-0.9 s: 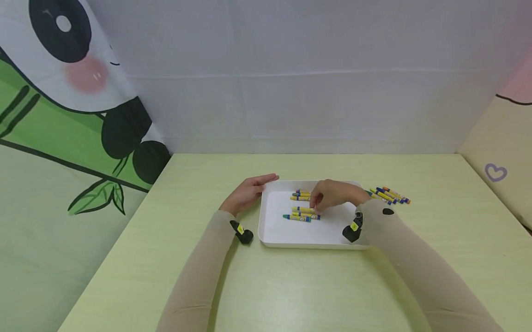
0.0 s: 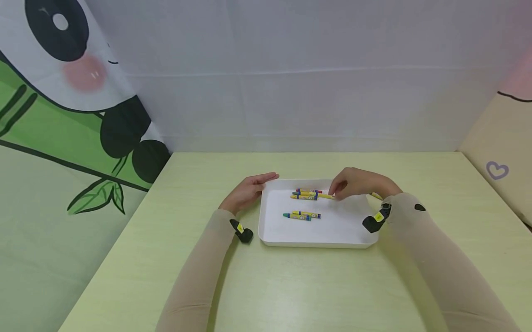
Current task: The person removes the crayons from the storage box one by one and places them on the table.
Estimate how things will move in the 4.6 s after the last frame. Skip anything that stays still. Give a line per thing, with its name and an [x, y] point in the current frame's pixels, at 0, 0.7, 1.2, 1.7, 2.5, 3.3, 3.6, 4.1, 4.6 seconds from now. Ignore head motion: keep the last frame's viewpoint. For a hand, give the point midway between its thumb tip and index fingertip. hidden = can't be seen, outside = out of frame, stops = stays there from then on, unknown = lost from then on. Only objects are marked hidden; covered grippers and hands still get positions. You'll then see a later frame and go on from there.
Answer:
pale-tipped crayon in yellow wrapper: [326, 196] [353, 178] [374, 182] [392, 187] [403, 192] [406, 195] stops
right hand: [325, 198] [352, 182] [374, 187] [392, 191] [402, 197] [404, 196] [396, 190] [370, 183] [346, 189]

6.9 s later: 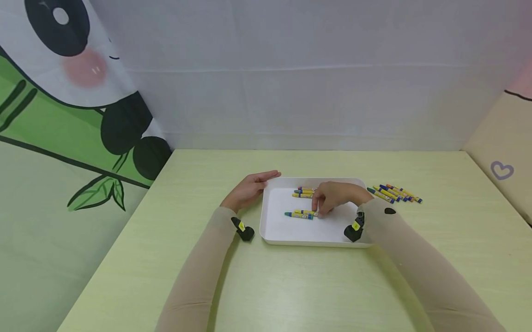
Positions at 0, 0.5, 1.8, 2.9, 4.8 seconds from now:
yellow-green crayon in yellow wrapper: [308, 212] [311, 212] [343, 190] [395, 186] [413, 198]
right hand: [310, 213] [312, 213] [345, 195] [395, 192] [414, 202]

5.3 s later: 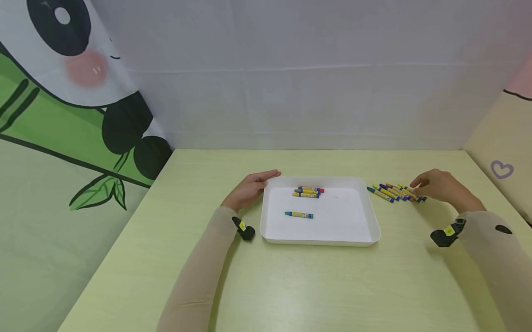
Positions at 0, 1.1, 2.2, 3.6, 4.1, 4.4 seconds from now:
right hand: [404, 189] [350, 180] [316, 192] [306, 200] [306, 200] unknown

